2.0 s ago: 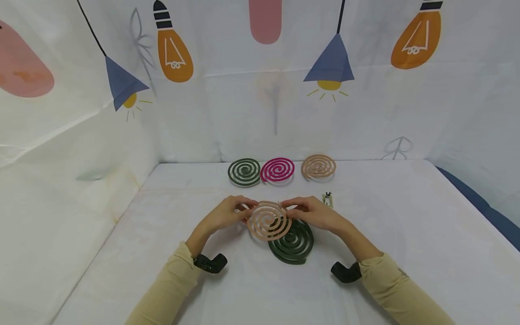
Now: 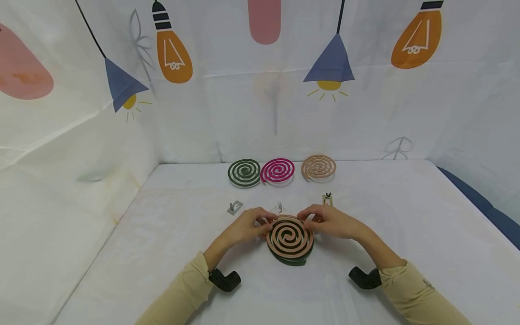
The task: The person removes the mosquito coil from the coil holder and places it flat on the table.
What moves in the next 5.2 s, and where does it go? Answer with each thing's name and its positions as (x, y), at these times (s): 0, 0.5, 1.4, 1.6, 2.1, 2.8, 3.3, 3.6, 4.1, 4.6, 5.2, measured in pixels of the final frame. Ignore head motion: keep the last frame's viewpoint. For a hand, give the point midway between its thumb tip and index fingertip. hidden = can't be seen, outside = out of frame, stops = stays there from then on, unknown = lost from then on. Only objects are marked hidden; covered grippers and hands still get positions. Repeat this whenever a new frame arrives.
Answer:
left hand: (275, 225) (276, 225) (275, 226) (275, 223) (272, 196) (266, 167) stops
right hand: (303, 223) (304, 225) (302, 226) (304, 222) (302, 200) (296, 171) (293, 168) (292, 170) (292, 171) stops

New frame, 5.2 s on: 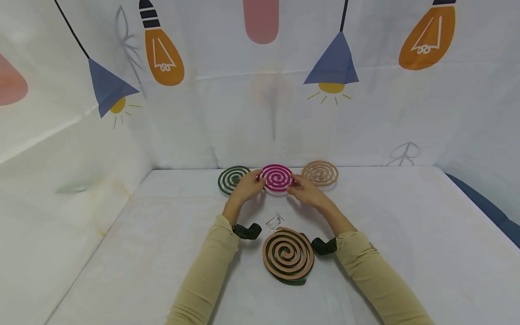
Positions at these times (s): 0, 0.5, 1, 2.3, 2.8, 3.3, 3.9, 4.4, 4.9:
pink mosquito coil: (276, 178) (276, 176) (277, 175) (277, 187) (280, 196) (280, 203) (282, 211) (282, 218) (282, 227)
left hand: (264, 175) (264, 174) (263, 171) (263, 178) (266, 189) (264, 194) (268, 199) (268, 208) (268, 218)
right hand: (290, 182) (289, 181) (291, 178) (296, 180) (296, 186) (294, 192) (295, 200) (294, 205) (293, 215)

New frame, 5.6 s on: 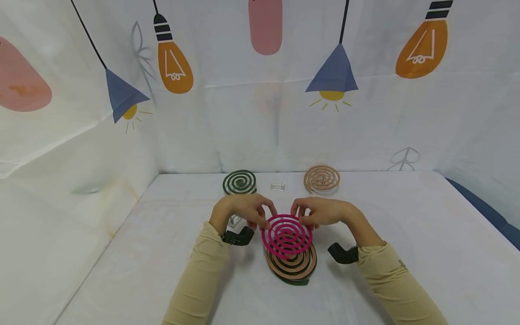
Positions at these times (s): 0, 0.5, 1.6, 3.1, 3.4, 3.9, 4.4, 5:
pink mosquito coil: (287, 236) (288, 241) (290, 249) (291, 252) stops
left hand: (274, 227) (275, 233) (275, 237) (275, 240) (275, 240) (278, 235) (266, 190) (227, 166)
right hand: (297, 223) (299, 229) (304, 236) (306, 240) (306, 240) (304, 236) (293, 220) (286, 195)

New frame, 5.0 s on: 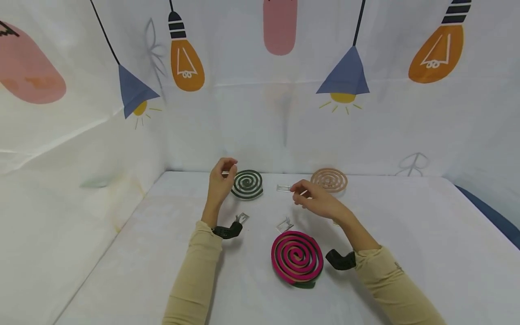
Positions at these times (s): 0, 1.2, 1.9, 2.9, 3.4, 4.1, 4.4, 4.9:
green mosquito coil: (246, 183) (246, 183) (245, 184) (246, 183) (246, 180) (249, 179) (252, 182) (257, 185)
left hand: (235, 165) (228, 179) (229, 180) (228, 178) (229, 176) (233, 173) (235, 175) (242, 177)
right hand: (294, 196) (262, 178) (260, 184) (261, 183) (262, 181) (268, 179) (271, 181) (276, 186)

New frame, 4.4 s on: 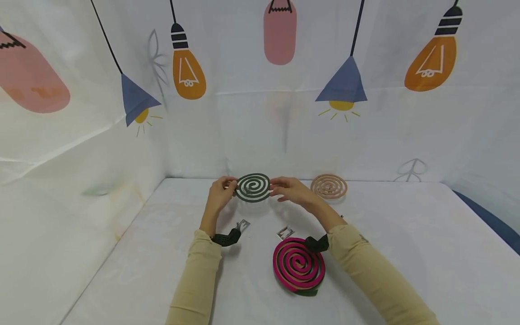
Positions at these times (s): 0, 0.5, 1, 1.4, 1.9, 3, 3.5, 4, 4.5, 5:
green mosquito coil: (253, 188) (259, 191) (266, 196) (272, 200) (279, 209) (291, 224) (295, 231) (297, 244) (298, 254) (299, 258)
left hand: (236, 181) (243, 184) (250, 187) (258, 192) (266, 199) (280, 213) (285, 218) (288, 232) (288, 241) (289, 244)
right hand: (272, 187) (278, 192) (288, 197) (295, 200) (298, 204) (306, 210) (310, 218) (311, 231) (312, 240) (312, 243)

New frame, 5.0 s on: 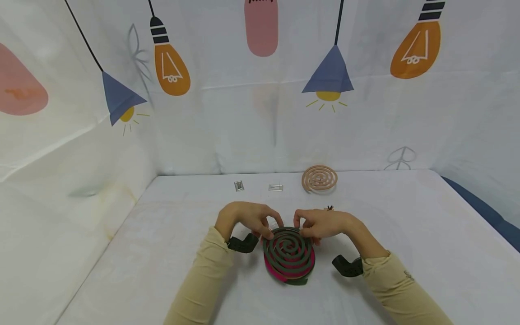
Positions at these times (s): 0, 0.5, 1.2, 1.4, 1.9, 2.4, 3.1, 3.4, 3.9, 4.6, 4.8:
left hand: (278, 237) (279, 239) (279, 240) (278, 240) (278, 239) (277, 240) (278, 240) (283, 228) (292, 200) (299, 174) (301, 172)
right hand: (301, 235) (302, 236) (303, 237) (303, 237) (302, 237) (302, 238) (302, 239) (303, 233) (313, 198) (334, 175) (336, 173)

